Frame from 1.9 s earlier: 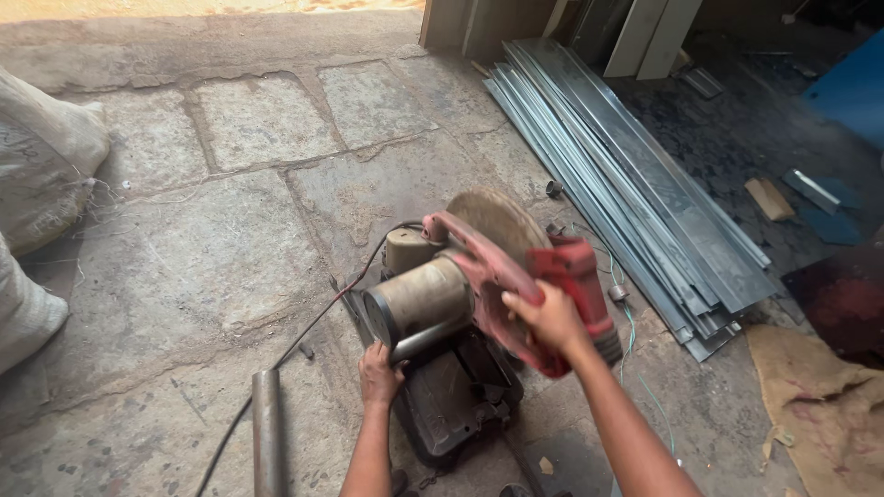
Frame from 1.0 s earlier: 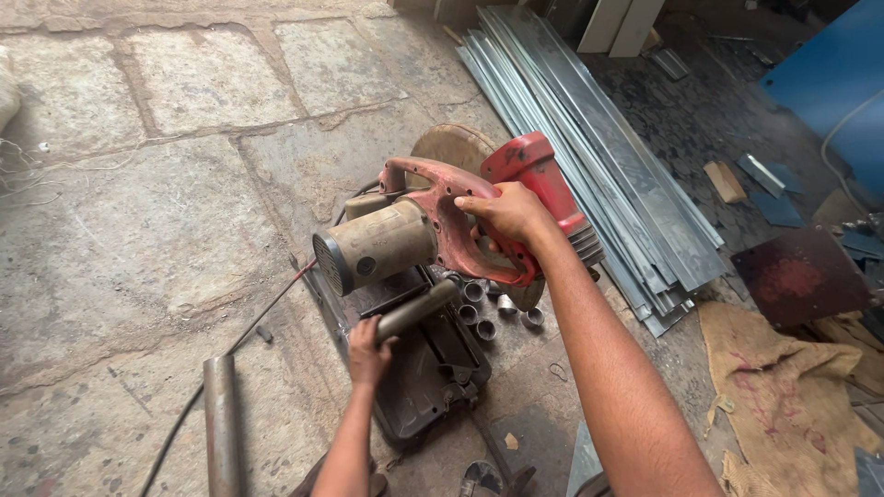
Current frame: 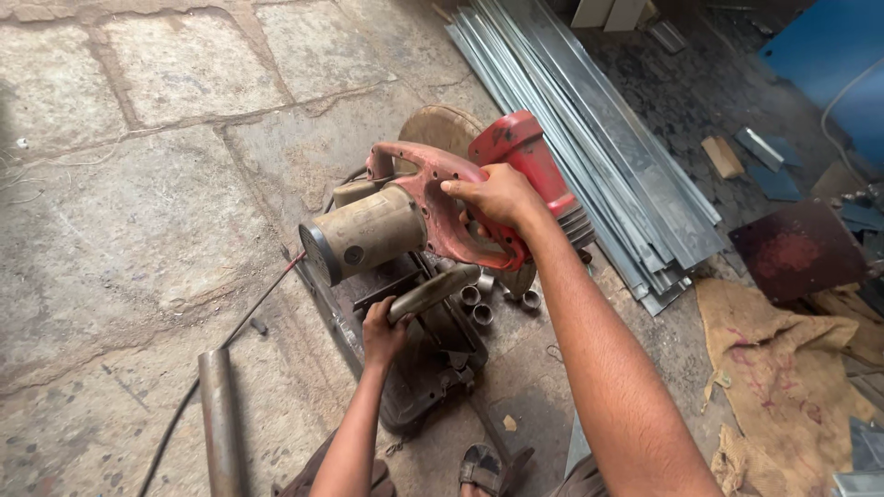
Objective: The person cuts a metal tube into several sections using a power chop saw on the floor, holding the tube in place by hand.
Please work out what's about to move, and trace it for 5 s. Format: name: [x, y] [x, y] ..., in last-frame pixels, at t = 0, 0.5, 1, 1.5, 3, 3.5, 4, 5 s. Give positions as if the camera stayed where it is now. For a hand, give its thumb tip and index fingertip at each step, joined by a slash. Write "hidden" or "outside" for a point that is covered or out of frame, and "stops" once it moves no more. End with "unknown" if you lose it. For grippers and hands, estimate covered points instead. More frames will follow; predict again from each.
red-handled chop saw: [435, 214] [428, 212] [431, 208] [428, 208] [453, 248] [454, 253] [437, 273] [431, 282]
short metal tube: [430, 291] [389, 306] [389, 302] [397, 291] hidden hidden hidden hidden
left hand: [410, 313]/[394, 293] [367, 335]/[349, 312] [361, 331]/[341, 308] [367, 319]/[362, 298] unknown
right hand: [446, 186]/[461, 199] [441, 189]/[455, 202] [447, 186]/[459, 199] [448, 193]/[458, 204] [541, 257]/[532, 249] [535, 259]/[526, 256] [480, 305]/[487, 300] [448, 326]/[473, 309]

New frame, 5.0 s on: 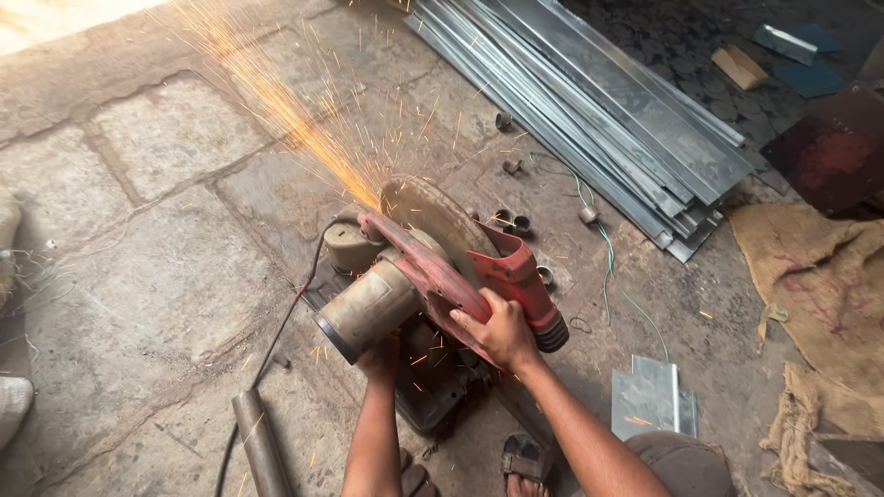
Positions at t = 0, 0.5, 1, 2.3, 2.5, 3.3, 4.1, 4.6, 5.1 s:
red-handled chop saw: [431, 276] [427, 272] [424, 272] [419, 286] [411, 291] stops
left hand: [388, 320]/[378, 311] [391, 322]/[387, 320] [392, 336]/[392, 338] [365, 333]/[334, 321] [358, 334]/[346, 319] [352, 340]/[350, 324] [345, 346]/[354, 329] [333, 350]/[349, 332] [387, 340]/[364, 323]
right hand: [454, 314]/[479, 292] [457, 311]/[482, 289] [482, 329]/[461, 314] [462, 337]/[473, 333] [458, 344]/[468, 338] [459, 358]/[468, 353] [459, 361]/[468, 354] [458, 359]/[468, 351] [457, 342]/[469, 332]

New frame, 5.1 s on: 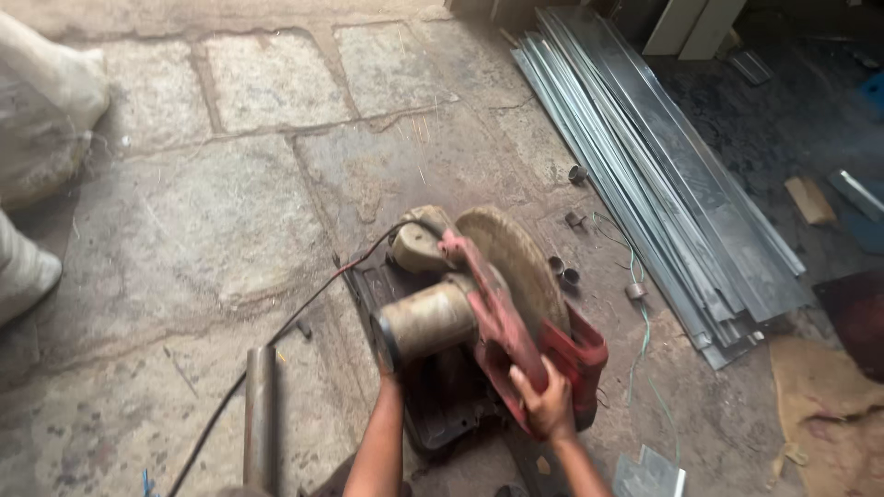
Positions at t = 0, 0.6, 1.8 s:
red-handled chop saw: [483, 304] [503, 254] [484, 189]
short metal tube: hidden [461, 317] [479, 319]
left hand: [422, 336]/[407, 312] [432, 341]/[441, 322] [444, 336]/[455, 314]
right hand: [512, 366]/[524, 360] [534, 248]/[541, 255] [490, 150]/[525, 146]

